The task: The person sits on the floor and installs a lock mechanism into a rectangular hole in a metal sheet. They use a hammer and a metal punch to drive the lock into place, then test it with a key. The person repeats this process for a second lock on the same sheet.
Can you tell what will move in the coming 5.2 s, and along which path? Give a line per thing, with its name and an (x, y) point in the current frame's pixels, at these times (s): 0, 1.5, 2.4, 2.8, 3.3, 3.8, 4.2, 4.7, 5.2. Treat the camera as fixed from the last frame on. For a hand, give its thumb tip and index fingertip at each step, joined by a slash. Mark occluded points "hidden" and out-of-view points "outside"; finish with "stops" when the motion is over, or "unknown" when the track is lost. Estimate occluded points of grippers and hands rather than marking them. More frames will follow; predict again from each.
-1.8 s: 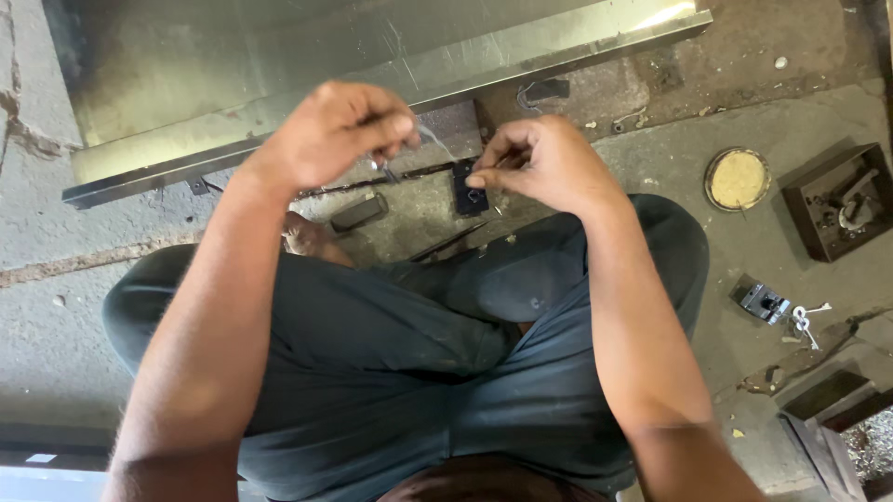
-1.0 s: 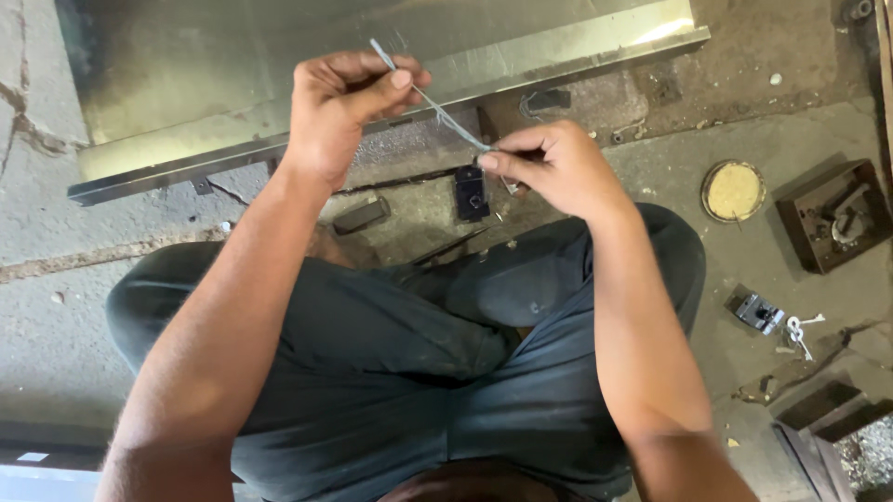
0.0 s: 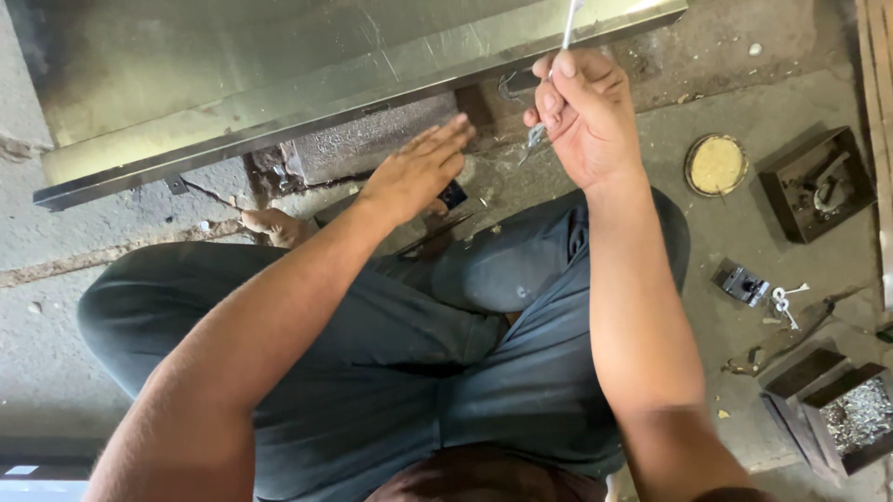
black lock mechanism: (451, 192) (356, 73) (365, 63) (374, 85) (369, 86) (376, 86) (379, 62) (381, 45) (364, 66)
silver keys on a wire loop: (553, 84) (429, 80) (424, 116) (431, 129) (412, 116) (420, 129) (432, 151) (422, 173) (430, 200)
left hand: (438, 210)/(460, 160) (329, 38)/(419, 48) (340, 47)/(411, 32) (357, 64)/(449, 53) (349, 46)/(431, 68) (380, 58)/(431, 62) (332, 7)/outside (334, 26)/(369, 33) (308, 45)/(358, 60)
right hand: (571, 70)/(560, 67) (443, 91)/(431, 109) (443, 117)/(428, 131) (444, 124)/(429, 136) (420, 123)/(413, 140) (422, 109)/(430, 150) (423, 122)/(441, 160) (428, 175)/(437, 166) (680, 200)/(741, 172)

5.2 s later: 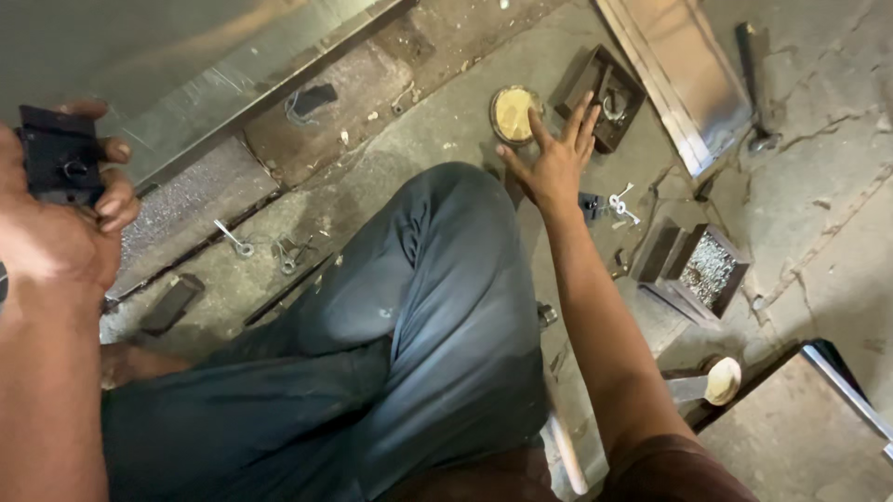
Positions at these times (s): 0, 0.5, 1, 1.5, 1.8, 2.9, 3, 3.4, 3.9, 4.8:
black lock mechanism: (64, 158) (76, 166) (70, 161) (78, 165) (75, 149) (127, 168) (132, 172) (143, 173) stops
left hand: (4, 146)/(88, 140) (17, 153)/(99, 144) outside/(100, 145) (10, 152)/(89, 132) (4, 125)/(90, 102) (28, 128)/(143, 131) (36, 134)/(149, 132) (49, 136)/(154, 132) (60, 136)/(155, 128) (60, 137)/(152, 134)
right hand: (497, 151)/(531, 109) (486, 142)/(509, 120) (487, 147)/(507, 132) (555, 123)/(545, 113) (591, 115)/(541, 84) (165, 225)/(122, 188) (165, 227)/(123, 186) (170, 222)/(126, 182) (184, 212)/(133, 177) (195, 204)/(141, 175)

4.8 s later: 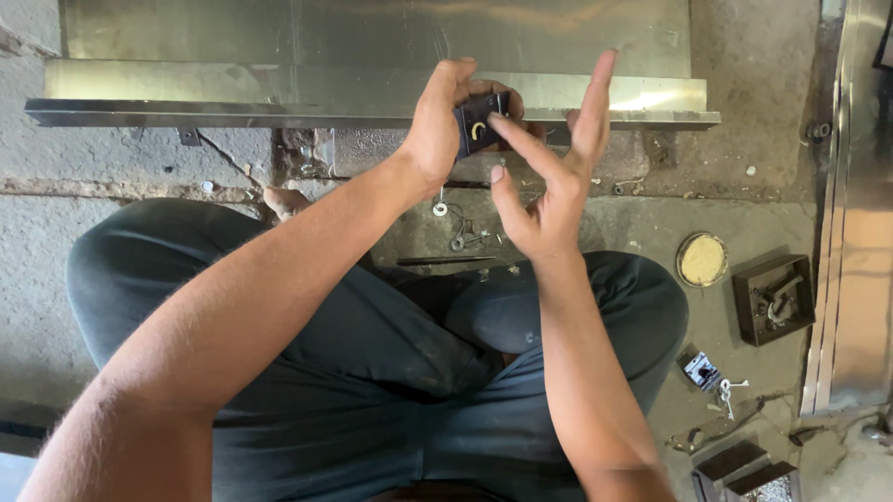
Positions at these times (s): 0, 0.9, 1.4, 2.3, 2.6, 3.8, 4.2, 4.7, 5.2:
black lock mechanism: (480, 123) (474, 110) (471, 106) (469, 98) (468, 102) (474, 116) (482, 121) (484, 104) (453, 103)
left hand: (461, 61)/(510, 104) (444, 48)/(502, 88) (440, 43)/(498, 83) (440, 39)/(501, 80) (442, 40)/(502, 82) (456, 44)/(517, 99) (453, 4)/(519, 111) (445, 33)/(402, 51) (416, 94)/(410, 105)
right hand: (498, 171)/(494, 128) (480, 187)/(485, 127) (467, 186)/(476, 128) (452, 208)/(477, 119) (455, 208)/(476, 125) (542, 172)/(516, 129) (529, 232)/(557, 229) (509, 131)/(517, 118) (492, 121)/(494, 111)

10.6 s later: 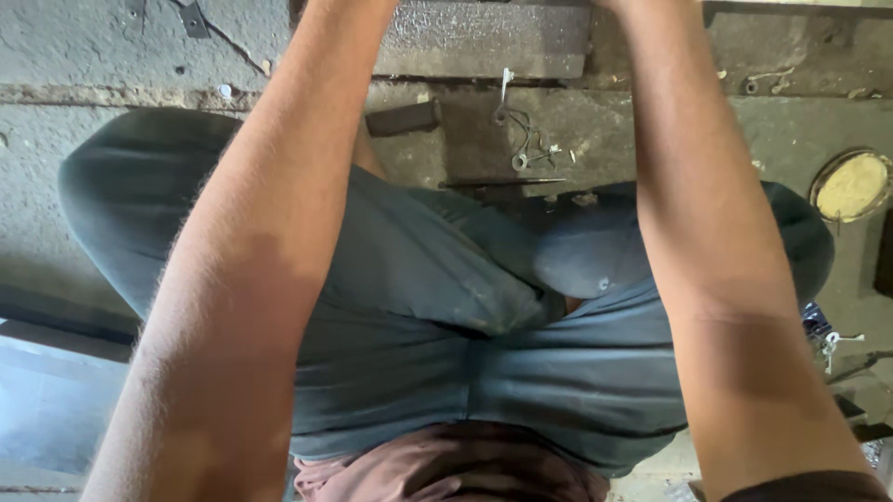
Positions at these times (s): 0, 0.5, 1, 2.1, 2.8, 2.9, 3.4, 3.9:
dark metal punch: (403, 119) (403, 119) (403, 119) (403, 119) (403, 119) (403, 119) (403, 119) (449, 113)
ball-peen hammer with wooden handle: hidden hidden hidden hidden hidden hidden outside (620, 447)

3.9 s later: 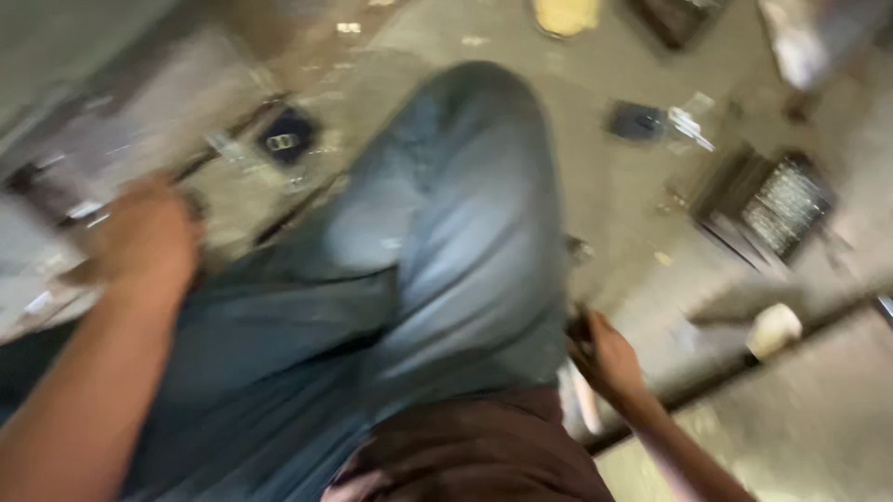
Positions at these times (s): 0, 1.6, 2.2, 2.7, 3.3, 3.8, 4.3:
dark metal punch: (191, 209) outside outside outside outside outside outside
ball-peen hammer with wooden handle: (582, 370) (583, 210) (581, 205) (553, 198) (377, 178) outside hidden
left hand: (195, 222)/(168, 194) (36, 64)/(26, 61) (40, 62)/(33, 57) (41, 60)/(30, 48) (69, 62)/(51, 49) (74, 60)/(54, 39) (69, 59)/(53, 39)
right hand: (568, 339)/(582, 309) (583, 284)/(597, 292) (588, 285)/(604, 286) (563, 272)/(593, 291) (452, 238)/(458, 255) (132, 148)/(217, 189) outside/(95, 152)

